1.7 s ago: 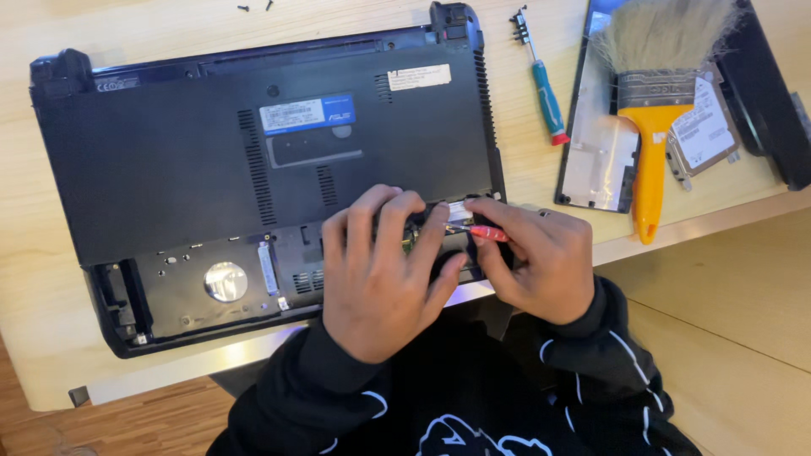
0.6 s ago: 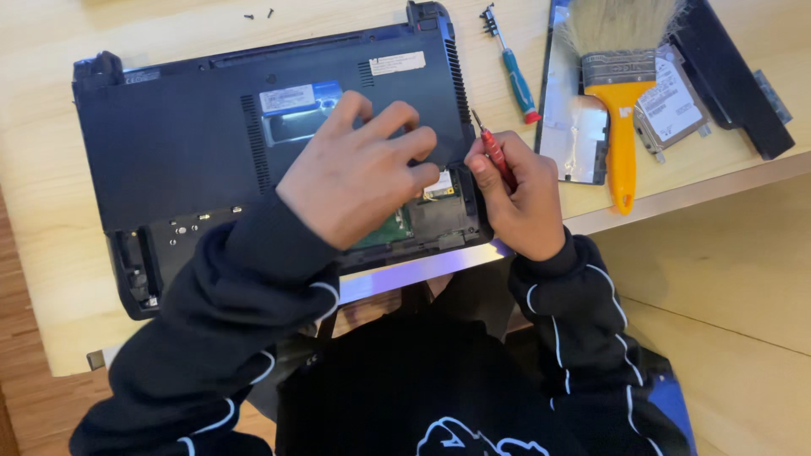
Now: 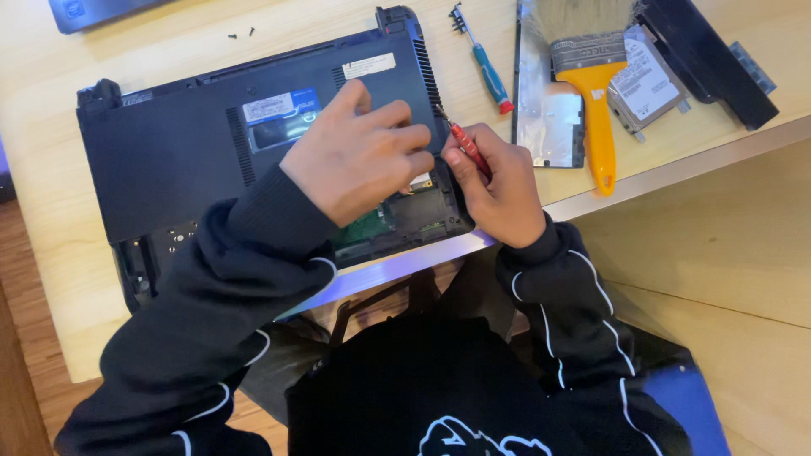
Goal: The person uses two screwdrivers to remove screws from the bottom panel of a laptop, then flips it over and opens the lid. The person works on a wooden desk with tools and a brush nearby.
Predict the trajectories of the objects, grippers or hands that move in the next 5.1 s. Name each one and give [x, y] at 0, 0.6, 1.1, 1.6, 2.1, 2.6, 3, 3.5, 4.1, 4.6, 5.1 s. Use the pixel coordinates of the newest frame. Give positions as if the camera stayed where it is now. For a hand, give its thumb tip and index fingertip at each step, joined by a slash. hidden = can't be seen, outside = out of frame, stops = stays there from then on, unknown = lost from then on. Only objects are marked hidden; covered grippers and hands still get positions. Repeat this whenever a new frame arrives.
red screwdriver: [466, 146] [467, 147] [448, 161] [451, 158] [452, 161] [451, 163] [452, 166] [448, 187] [440, 191] [434, 190] [428, 204]
left hand: [405, 156]/[408, 161] [414, 197]/[398, 186] [409, 158]/[390, 156] [410, 189]/[407, 183] [406, 187]/[404, 177] [401, 177]/[393, 175] [408, 185]/[399, 188] [404, 204]/[397, 196] [417, 236]/[396, 188] [414, 237]/[400, 193] [411, 234]/[395, 196]
right hand: [449, 152]/[450, 158] [453, 151]/[446, 155] [438, 165]/[435, 160] [445, 158]/[437, 158] [447, 160]/[439, 160] [449, 162]/[441, 164] [450, 167]/[437, 164] [440, 196]/[434, 174] [436, 202]/[434, 175] [422, 195]/[410, 176] [433, 215]/[420, 187]

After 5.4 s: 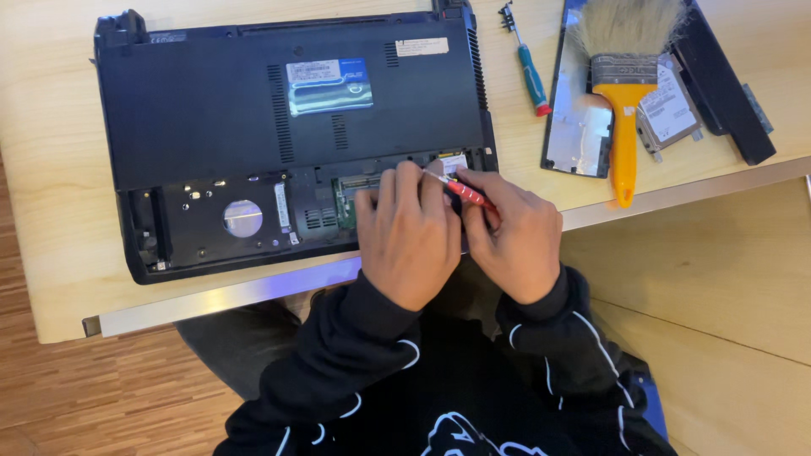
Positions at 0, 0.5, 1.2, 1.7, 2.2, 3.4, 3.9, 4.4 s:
red screwdriver: [464, 193] [460, 188] [462, 191] [464, 185] [469, 196] [482, 171] [492, 171] [489, 177]
small wireless card with white label: [452, 165] [454, 164] [455, 168] [453, 165] [454, 169] [457, 164] [452, 148] [451, 164]
left hand: [444, 203]/[433, 173] [440, 201]/[438, 169] [442, 197]/[433, 165] [449, 195]/[434, 169] [443, 186]/[433, 173] [454, 179]/[431, 167] [444, 151]/[431, 155] [442, 155]/[436, 157]
right hand: [468, 200]/[459, 174] [458, 203]/[458, 176] [464, 208]/[459, 163] [471, 205]/[458, 159] [478, 218]/[464, 168] [486, 186]/[468, 150] [490, 184]/[474, 147] [468, 190]/[469, 169]

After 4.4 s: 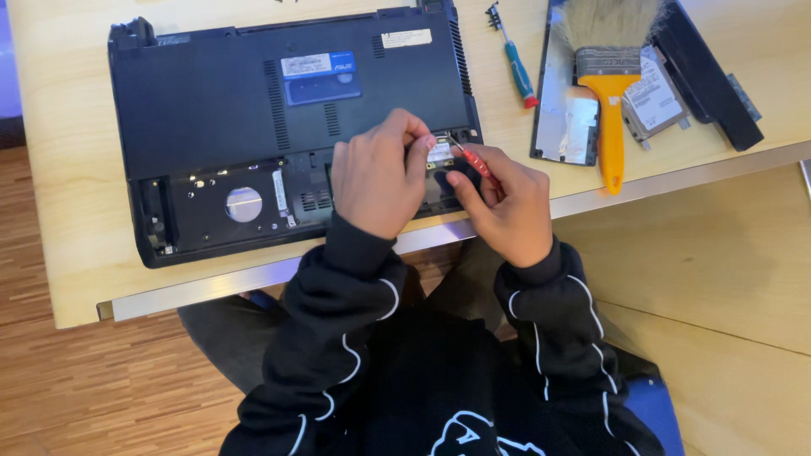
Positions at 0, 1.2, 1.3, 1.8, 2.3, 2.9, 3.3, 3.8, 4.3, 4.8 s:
black and red laptop: [298, 133] [298, 133] [298, 133] [298, 133] [298, 133] [298, 133] [298, 133] [298, 133] [298, 133] [261, 147]
red screwdriver: [474, 161] [459, 190] [507, 149] [527, 140] [513, 171] [504, 136] [513, 147] [507, 159] [507, 159] [485, 163]
small wireless card with white label: [438, 151] [418, 194] [470, 152] [507, 146] stops
left hand: [428, 140]/[423, 142] [335, 213]/[344, 214] [284, 218]/[290, 217] [145, 239]/[152, 240] [104, 242]/[106, 238] [179, 223]/[119, 213] [185, 241]/[135, 230] [174, 235]/[126, 223] [169, 231]/[124, 239] [79, 213]/[53, 238]
right hand: [454, 174]/[455, 153] [432, 197]/[433, 203] [489, 157]/[486, 163] [517, 147]/[533, 164] [499, 178]/[498, 175] [458, 163]/[499, 158] [464, 169]/[499, 156] [453, 178]/[492, 163] [455, 188]/[492, 166] [411, 229]/[490, 190]

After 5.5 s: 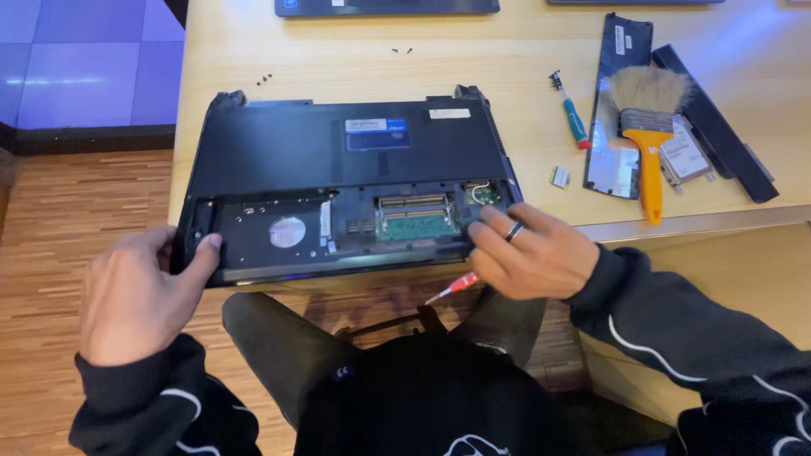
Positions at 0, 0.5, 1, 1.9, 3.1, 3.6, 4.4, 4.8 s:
black and red laptop: [348, 187] [347, 210] [326, 216] [469, 237] [397, 170] [403, 175] [389, 150] [387, 155]
red screwdriver: [461, 284] [398, 312] [470, 349] [526, 323] [401, 303] [418, 306] [554, 156] [536, 145]
left hand: [213, 242]/[181, 274] [218, 289]/[183, 306] [350, 353]/[281, 289] [512, 183]/[474, 168] unknown
right hand: [475, 253]/[493, 256] [407, 289]/[421, 287] [444, 311]/[473, 312] [475, 309]/[495, 338] [367, 287]/[375, 313] [378, 294]/[377, 315] [561, 171]/[566, 164] [542, 155]/[556, 147]

